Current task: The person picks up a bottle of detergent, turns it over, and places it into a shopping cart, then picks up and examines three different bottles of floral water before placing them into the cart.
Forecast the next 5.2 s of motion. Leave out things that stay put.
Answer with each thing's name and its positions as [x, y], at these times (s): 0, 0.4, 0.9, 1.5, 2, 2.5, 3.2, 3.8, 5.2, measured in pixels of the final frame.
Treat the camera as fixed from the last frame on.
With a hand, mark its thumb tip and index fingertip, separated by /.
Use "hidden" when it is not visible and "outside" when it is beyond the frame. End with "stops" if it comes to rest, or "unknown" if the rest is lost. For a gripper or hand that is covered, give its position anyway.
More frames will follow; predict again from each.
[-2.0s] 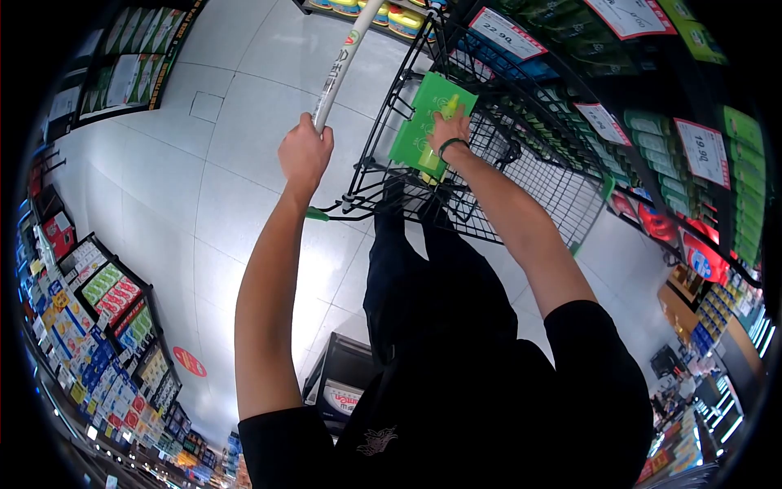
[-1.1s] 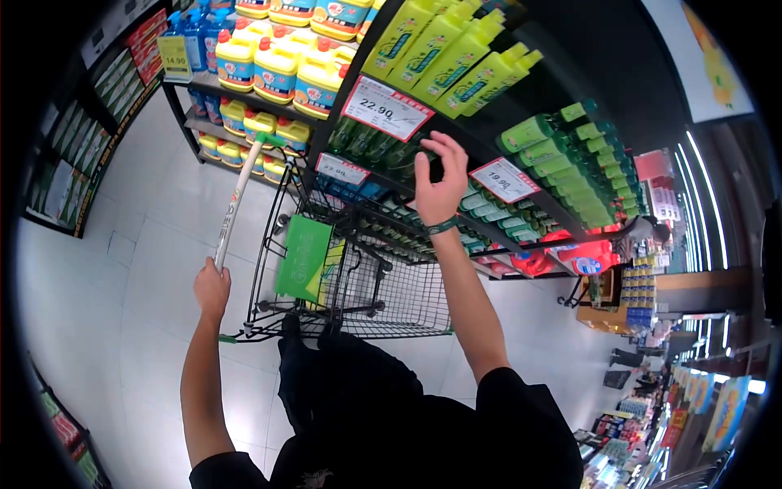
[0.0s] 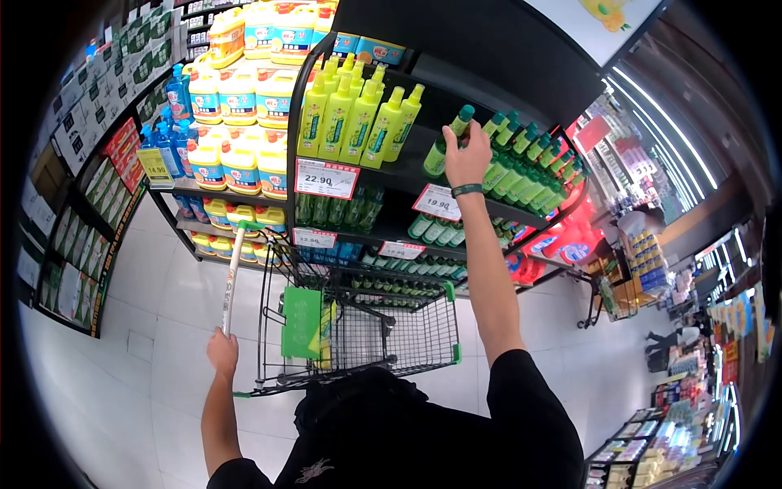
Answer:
green glass bottle with light green label: [464, 154] [490, 165] [431, 252] [398, 309] [407, 322] [423, 329] [419, 339] [353, 362] [302, 370]
right hand: [445, 130]/[463, 123] [540, 125]/[542, 115] [478, 193]/[463, 168] [428, 255]/[412, 239] [430, 268]/[413, 252] [452, 279]/[433, 263] [444, 288]/[423, 284] [365, 331]/[361, 330] [300, 372]/[297, 366]

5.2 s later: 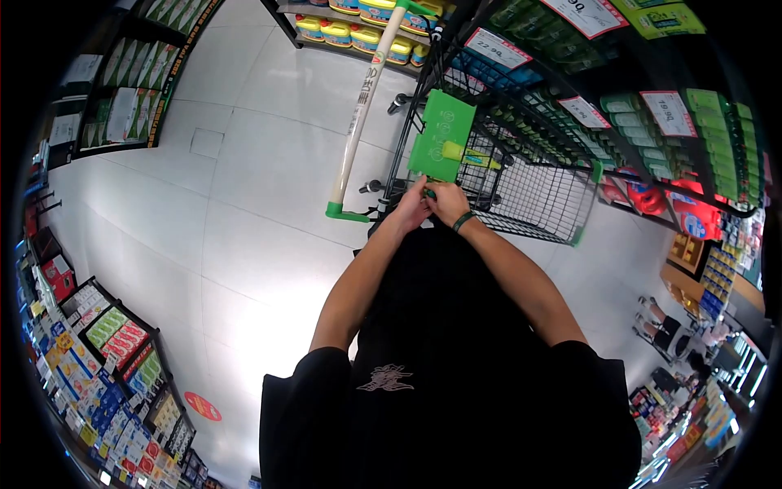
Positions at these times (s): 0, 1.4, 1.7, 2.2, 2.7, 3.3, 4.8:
green glass bottle with light green label: [429, 193] [415, 180] [421, 182] [432, 183] [432, 183] [432, 183] hidden
clear green spray bottle with teal cap: hidden hidden hidden [602, 61] [601, 60] [628, 120] [465, 201]
left hand: [424, 175]/[437, 179] [406, 173]/[416, 173] [406, 176]/[411, 179] [407, 161]/[401, 166] [411, 152]/[411, 146] [433, 147]/[434, 139] [445, 185]/[470, 176]
right hand: [428, 197]/[427, 188] [413, 188]/[416, 174] [434, 198]/[435, 186] [546, 132]/[536, 119] [590, 54]/[609, 58] [609, 121]/[627, 117] [472, 211]/[462, 191]

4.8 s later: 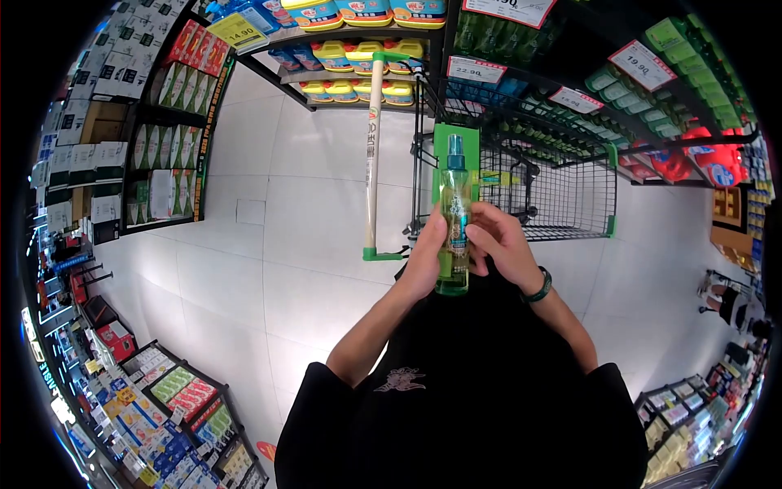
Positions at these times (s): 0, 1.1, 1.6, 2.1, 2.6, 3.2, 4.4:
clear green spray bottle with teal cap: [453, 222] [453, 212] [456, 212] [455, 215] [471, 218] [493, 215] [495, 214]
left hand: [438, 213]/[464, 199] [432, 197]/[475, 209] [436, 198]/[476, 206] [436, 202]/[458, 197] [469, 225]/[461, 187] [493, 249]/[472, 184] [494, 251]/[480, 186]
right hand: [468, 229]/[458, 214] [466, 235]/[463, 198] [468, 233]/[466, 199] [469, 231]/[464, 207] [483, 223]/[472, 212] [506, 209]/[474, 199] [508, 210]/[476, 199]

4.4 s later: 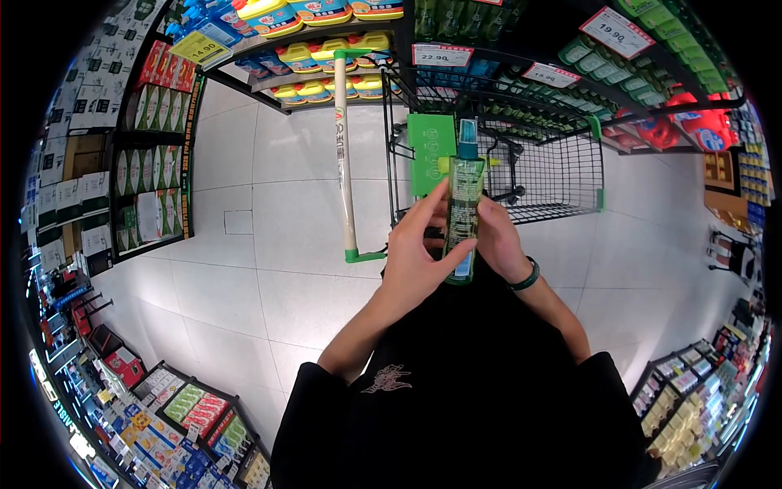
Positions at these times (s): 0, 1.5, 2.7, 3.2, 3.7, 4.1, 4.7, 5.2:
clear green spray bottle with teal cap: [463, 208] [464, 212] [472, 212] [471, 212] [474, 211] [477, 210] [446, 224] [425, 179]
left hand: [469, 244]/[447, 179] [471, 247]/[448, 181] [475, 250]/[456, 185] [475, 248]/[454, 184] [479, 249]/[459, 184] [484, 258]/[463, 182] [450, 221]/[452, 194] [432, 173]/[424, 165]
right hand: [480, 200]/[446, 192] [477, 205]/[448, 194] [483, 210]/[455, 198] [486, 201]/[453, 194] [490, 200]/[456, 192] [485, 207]/[460, 196] [465, 216]/[451, 204] [485, 201]/[475, 189]

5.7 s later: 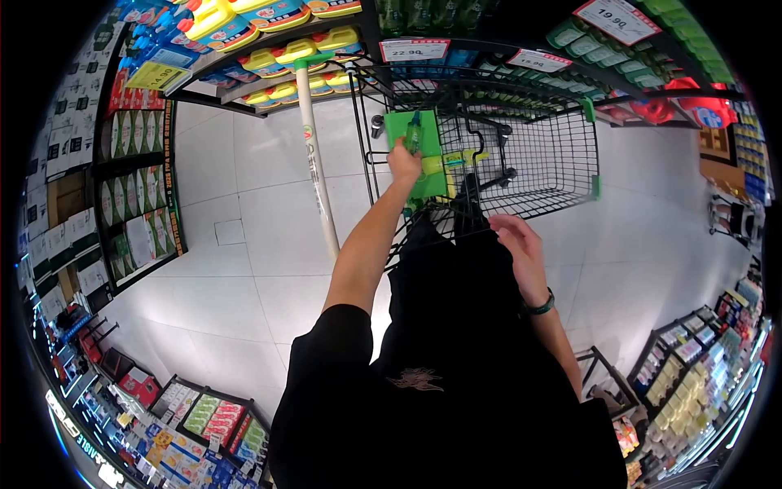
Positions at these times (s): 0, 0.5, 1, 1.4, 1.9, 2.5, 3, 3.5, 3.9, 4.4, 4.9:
clear green spray bottle with teal cap: [413, 137] [419, 150] stops
green glass bottle with white label: hidden hidden hidden [568, 37] [568, 37] [569, 39] [558, 47] [570, 83] [521, 182] [474, 232] [463, 250]
left hand: [419, 156]/[401, 139] [420, 166]/[405, 150] [411, 180]/[399, 166] [427, 163]/[420, 150] [453, 155]/[446, 143] [471, 173]/[464, 162] [471, 179]/[464, 167] [501, 161]/[498, 133] [502, 199]/[521, 174] [444, 229]/[497, 245] [435, 252]/[484, 262]
right hand: [502, 231]/[493, 218] [504, 210]/[506, 204] [512, 187]/[524, 188] [568, 126]/[573, 125] [589, 59]/[591, 60] [580, 22]/[579, 24] [567, 43]/[568, 33] [584, 101]/[597, 81] [546, 178]/[540, 155] [497, 227]/[492, 174] [485, 242]/[478, 194]

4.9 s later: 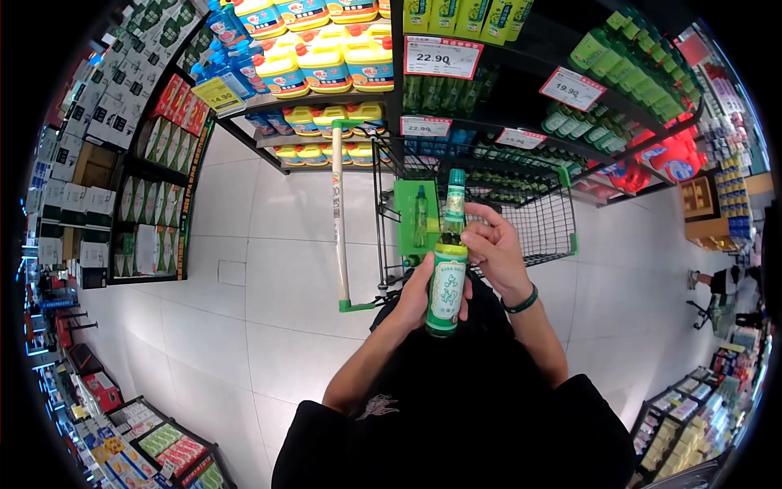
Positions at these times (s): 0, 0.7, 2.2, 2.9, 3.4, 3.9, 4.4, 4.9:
green glass bottle with white label: [450, 260] [464, 265] [458, 260] [454, 255] [447, 245] [434, 212] [416, 158] [415, 170]
left hand: [428, 251]/[466, 264] [458, 263]/[471, 258] [427, 259]/[475, 277] [428, 253]/[466, 265] [452, 281]/[434, 234] [432, 238]/[420, 210] [349, 256]/[325, 241] [355, 256]/[331, 245]
right hand: [464, 237]/[461, 208] [478, 231]/[474, 212] [480, 205]/[451, 209] [465, 201]/[444, 208] [461, 204]/[454, 214] [438, 189]/[445, 197] [415, 148]/[422, 151] [411, 160]/[419, 161]

